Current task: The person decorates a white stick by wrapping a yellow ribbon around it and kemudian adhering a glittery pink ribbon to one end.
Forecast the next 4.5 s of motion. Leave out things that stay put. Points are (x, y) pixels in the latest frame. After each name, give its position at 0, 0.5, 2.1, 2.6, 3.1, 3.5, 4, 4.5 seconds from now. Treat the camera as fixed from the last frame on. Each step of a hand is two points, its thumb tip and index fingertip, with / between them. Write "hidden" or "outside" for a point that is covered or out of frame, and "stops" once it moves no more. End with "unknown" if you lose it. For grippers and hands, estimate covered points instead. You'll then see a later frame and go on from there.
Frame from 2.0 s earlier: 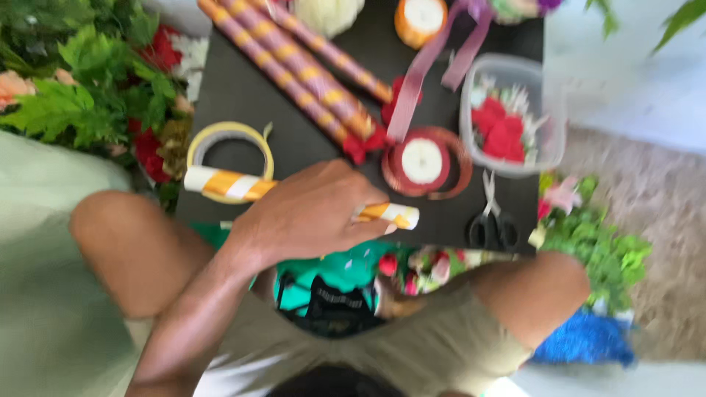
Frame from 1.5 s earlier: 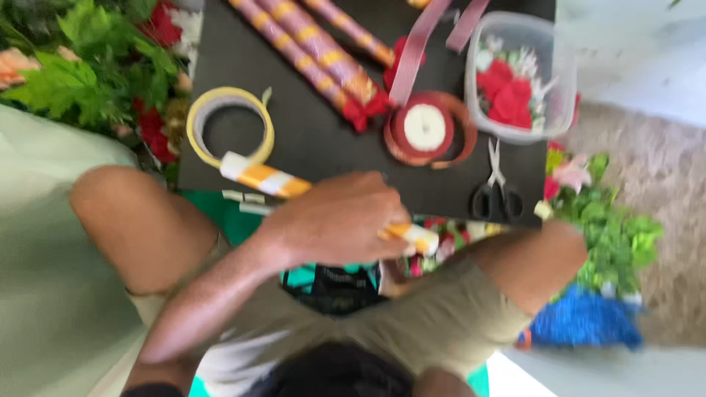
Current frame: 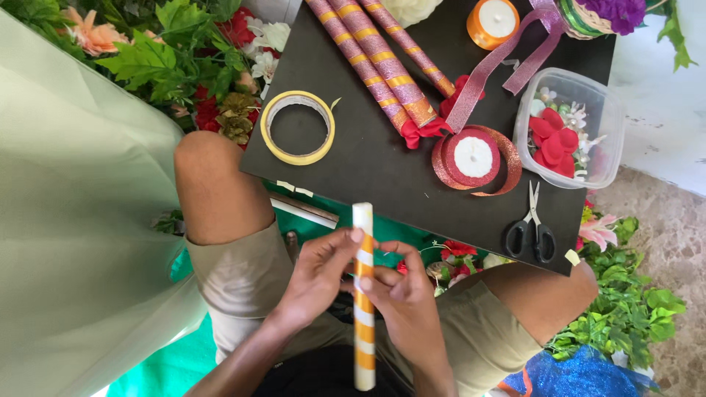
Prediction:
white stick with yellow spiral ribbon: (364, 296) (347, 286) (340, 288) (348, 279) (429, 212) (459, 160) (438, 144) (428, 148)
glittery pink ribbon strip: (502, 53) (502, 53) (540, 20) (556, 125) (587, 328) (577, 170) (535, 142) (489, 146)
left hand: (360, 234)/(371, 255) (363, 223)/(381, 255) (348, 251)/(363, 279) (362, 227)/(381, 260) (493, 122)/(504, 182) (538, 109)/(498, 158) (508, 107)/(531, 119) (511, 115)/(530, 102)
right hand: (367, 279)/(383, 254) (543, 319)/(568, 320) (505, 76)/(503, 73) unknown

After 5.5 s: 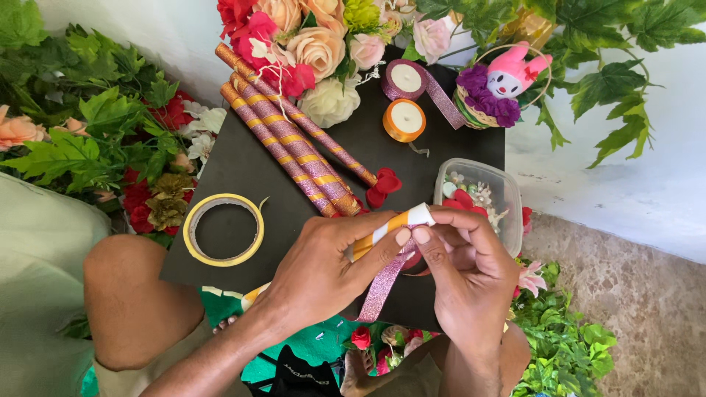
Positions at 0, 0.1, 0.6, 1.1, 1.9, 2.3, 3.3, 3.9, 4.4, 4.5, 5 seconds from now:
white stick with yellow spiral ribbon: (338, 256) (336, 256) (336, 255) (322, 254) (362, 302) (367, 306) (310, 270) (312, 265) stops
glittery pink ribbon strip: (384, 280) (383, 280) (382, 280) (371, 280) (444, 304) (447, 307) (394, 285) (375, 290) stops
small piece of tape: (233, 294) (233, 294) (233, 294) (233, 294) (233, 294) (233, 294) (394, 346) (406, 253) (400, 246) stops
left hand: (403, 237)/(422, 219) (407, 238)/(427, 219) (408, 238)/(421, 222) (395, 228)/(408, 217) (415, 320)/(420, 312) (420, 321)/(427, 314) (397, 277)/(357, 293) (396, 266)/(372, 285) (396, 258)/(379, 278) (395, 259)/(388, 274) (392, 256)/(376, 274)
right hand: (421, 234)/(431, 216) (423, 234)/(432, 218) (420, 228)/(428, 214) (436, 245)/(454, 224) (274, 282)/(275, 290) (272, 287)/(276, 289) (430, 354)/(437, 345) (410, 266)/(409, 259) (408, 257)/(411, 253) stops

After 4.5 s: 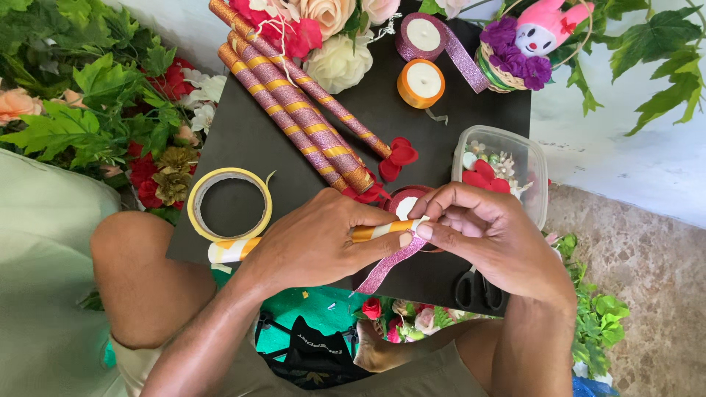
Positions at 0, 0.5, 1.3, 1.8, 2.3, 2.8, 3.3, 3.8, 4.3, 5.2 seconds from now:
white stick with yellow spiral ribbon: (320, 239) (318, 240) (323, 248) (330, 236) (351, 237) (353, 241) (356, 244) (360, 247) (362, 237) (362, 239)
glittery pink ribbon strip: (385, 264) (384, 264) (407, 256) (398, 254) (411, 231) (416, 233) (418, 233) (422, 233) (413, 234) (416, 232)
left hand: (410, 235)/(402, 250) (407, 232)/(389, 250) (414, 244)/(402, 227) (413, 211)/(401, 225) (400, 169)/(394, 210) (395, 166)/(389, 215) (397, 170)/(393, 218) (400, 171)/(401, 225) (400, 173)/(392, 225) (394, 162)/(386, 219)
right hand: (423, 233)/(423, 227) (419, 233)/(427, 226) (439, 210)/(430, 226) (419, 202)/(413, 202) (412, 203)/(409, 207) (404, 194)/(402, 204) (405, 194)/(405, 206) (408, 191)/(403, 202) (407, 192)/(403, 198) (403, 193)/(401, 209)

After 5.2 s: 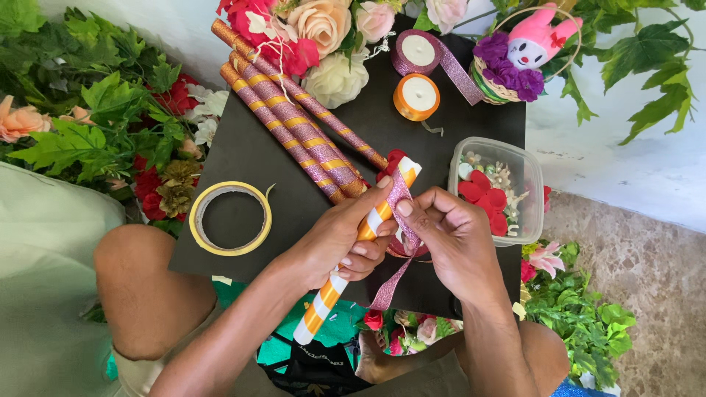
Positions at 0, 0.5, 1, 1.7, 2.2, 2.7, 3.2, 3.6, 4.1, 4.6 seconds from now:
white stick with yellow spiral ribbon: (357, 250) (357, 251) (362, 251) (359, 237) (361, 243) (361, 233) (357, 241) (363, 245) (362, 249) (315, 244)
glittery pink ribbon strip: (410, 243) (409, 243) (413, 245) (411, 240) (413, 240) (397, 252) (392, 271) (387, 284) (397, 278) (370, 286)
left hand: (388, 175)/(381, 230) (386, 175)/(379, 234) (395, 178)/(394, 245) (386, 169)/(380, 228) (384, 170)/(379, 231) (394, 181)/(384, 237) (421, 234)/(380, 232) (427, 241)/(386, 236) (429, 245)/(386, 241) (408, 261)/(356, 233)
right hand: (397, 205)/(396, 220) (400, 208)/(400, 216) (401, 208)/(395, 218) (399, 205)/(398, 214) (400, 205)/(397, 218) (392, 210)/(390, 214) (436, 216)/(431, 185) (443, 197)/(430, 198) (439, 205)/(427, 200) (451, 224)/(421, 241)

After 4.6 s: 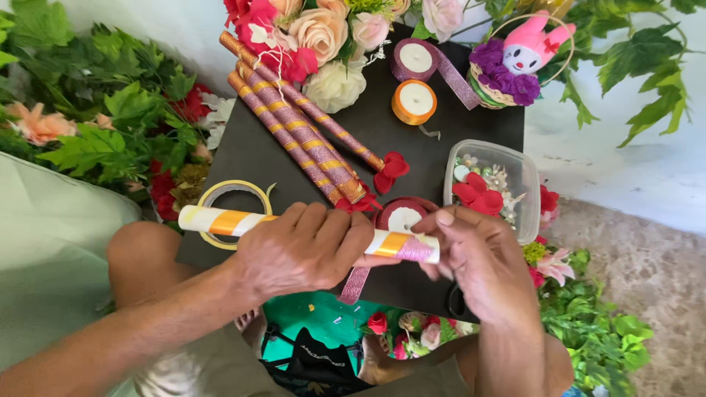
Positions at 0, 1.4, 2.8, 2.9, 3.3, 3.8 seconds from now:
white stick with yellow spiral ribbon: (309, 234) (298, 237) (372, 250) (372, 248) (369, 244) (376, 245)
glittery pink ribbon strip: (360, 276) (355, 277) (420, 244) (418, 242) (412, 240) (424, 245)
left hand: (397, 253)/(348, 225) (386, 257)/(342, 229) (404, 184)/(394, 245) (403, 181)/(393, 242) (390, 177)/(385, 237) (402, 180)/(400, 246)
right hand: (440, 219)/(412, 235) (412, 242)/(411, 253) (401, 210)/(403, 231) (404, 209)/(405, 229) (402, 210)/(402, 224) (403, 208)/(392, 212)

